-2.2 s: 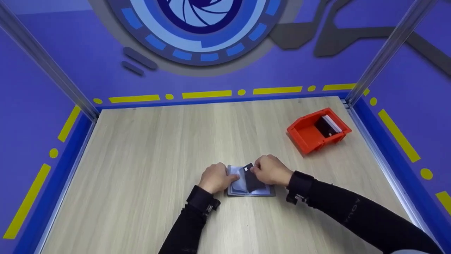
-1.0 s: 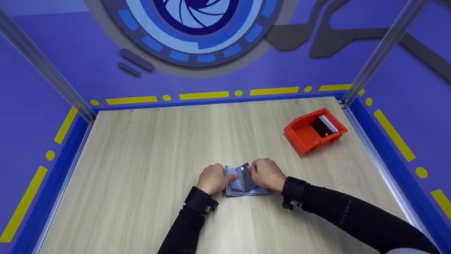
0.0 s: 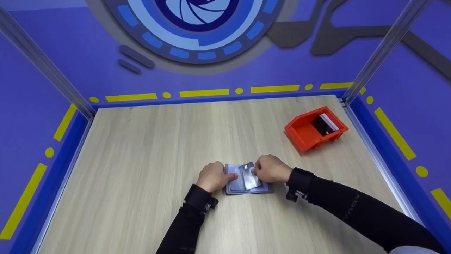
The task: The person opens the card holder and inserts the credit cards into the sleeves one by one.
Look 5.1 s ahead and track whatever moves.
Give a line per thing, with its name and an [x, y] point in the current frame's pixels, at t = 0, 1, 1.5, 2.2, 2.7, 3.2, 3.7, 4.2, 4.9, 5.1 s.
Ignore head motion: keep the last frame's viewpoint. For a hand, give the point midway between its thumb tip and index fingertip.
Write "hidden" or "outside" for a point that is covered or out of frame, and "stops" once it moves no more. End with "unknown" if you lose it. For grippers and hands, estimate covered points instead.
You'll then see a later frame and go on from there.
black credit card: [250, 176] [244, 179] [236, 179] [236, 179] [236, 179] [236, 179] [236, 179] [236, 179] hidden hidden
right hand: [259, 176] [254, 179] [247, 180] [260, 166] [261, 171] [262, 170] [254, 166] [239, 171] [235, 167] [236, 168]

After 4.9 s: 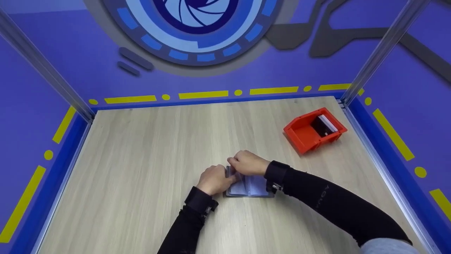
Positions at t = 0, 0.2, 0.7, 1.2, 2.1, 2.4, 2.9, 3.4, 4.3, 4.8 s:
black credit card: [320, 127] [320, 127] [320, 127] [320, 127] [319, 126] [322, 123] [290, 131] [259, 178] [253, 178] [250, 178]
right hand: [234, 168] [236, 169] [276, 141] [317, 127] [327, 124] [326, 121] [295, 134] [268, 178] [263, 179] [258, 177]

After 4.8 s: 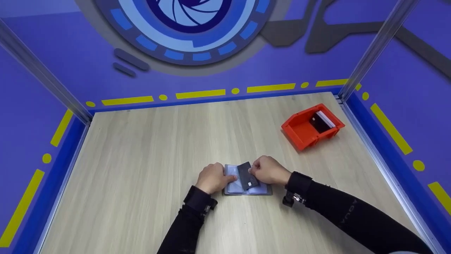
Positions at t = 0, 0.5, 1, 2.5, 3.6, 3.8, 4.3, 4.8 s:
black credit card: [248, 176] [243, 178] [237, 180] [236, 180] [236, 180] [236, 180] hidden hidden
right hand: [257, 175] [253, 179] [248, 181] [257, 172] [249, 167] [242, 169] [238, 169] [244, 164]

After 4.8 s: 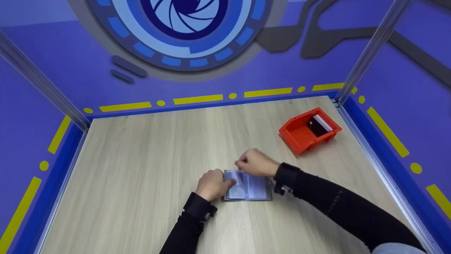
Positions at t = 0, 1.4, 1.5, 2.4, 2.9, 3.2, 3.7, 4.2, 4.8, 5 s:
black credit card: [316, 127] [318, 124] [319, 122] [257, 177] [249, 181] [247, 183] [241, 184] [236, 185] stops
right hand: [242, 169] [324, 122] [324, 122] [266, 176] [258, 181] [256, 182] [252, 186] [249, 185] [256, 178] [262, 180]

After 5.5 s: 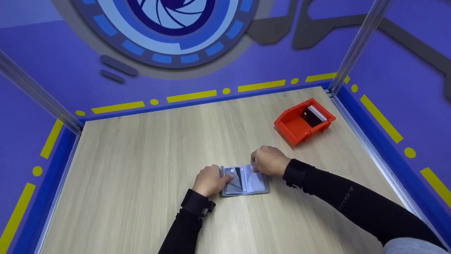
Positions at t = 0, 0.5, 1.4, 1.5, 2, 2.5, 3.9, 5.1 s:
black credit card: [311, 117] [311, 117] [311, 117] [311, 117] [311, 117] hidden [315, 108] [250, 176]
right hand: [255, 170] [259, 171] [234, 172] [234, 172] [234, 169] [281, 124] [314, 111] [257, 173]

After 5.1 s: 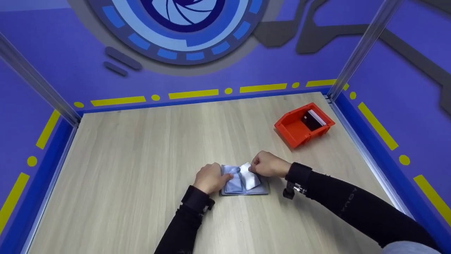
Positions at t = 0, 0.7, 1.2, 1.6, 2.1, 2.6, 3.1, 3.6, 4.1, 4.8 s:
black credit card: [249, 176] [249, 174] [250, 175] [244, 178] [238, 179] [233, 179] stops
right hand: [257, 173] [255, 174] [254, 174] [251, 177] [251, 178] [246, 180] [258, 171] [256, 171] [257, 168] [235, 170]

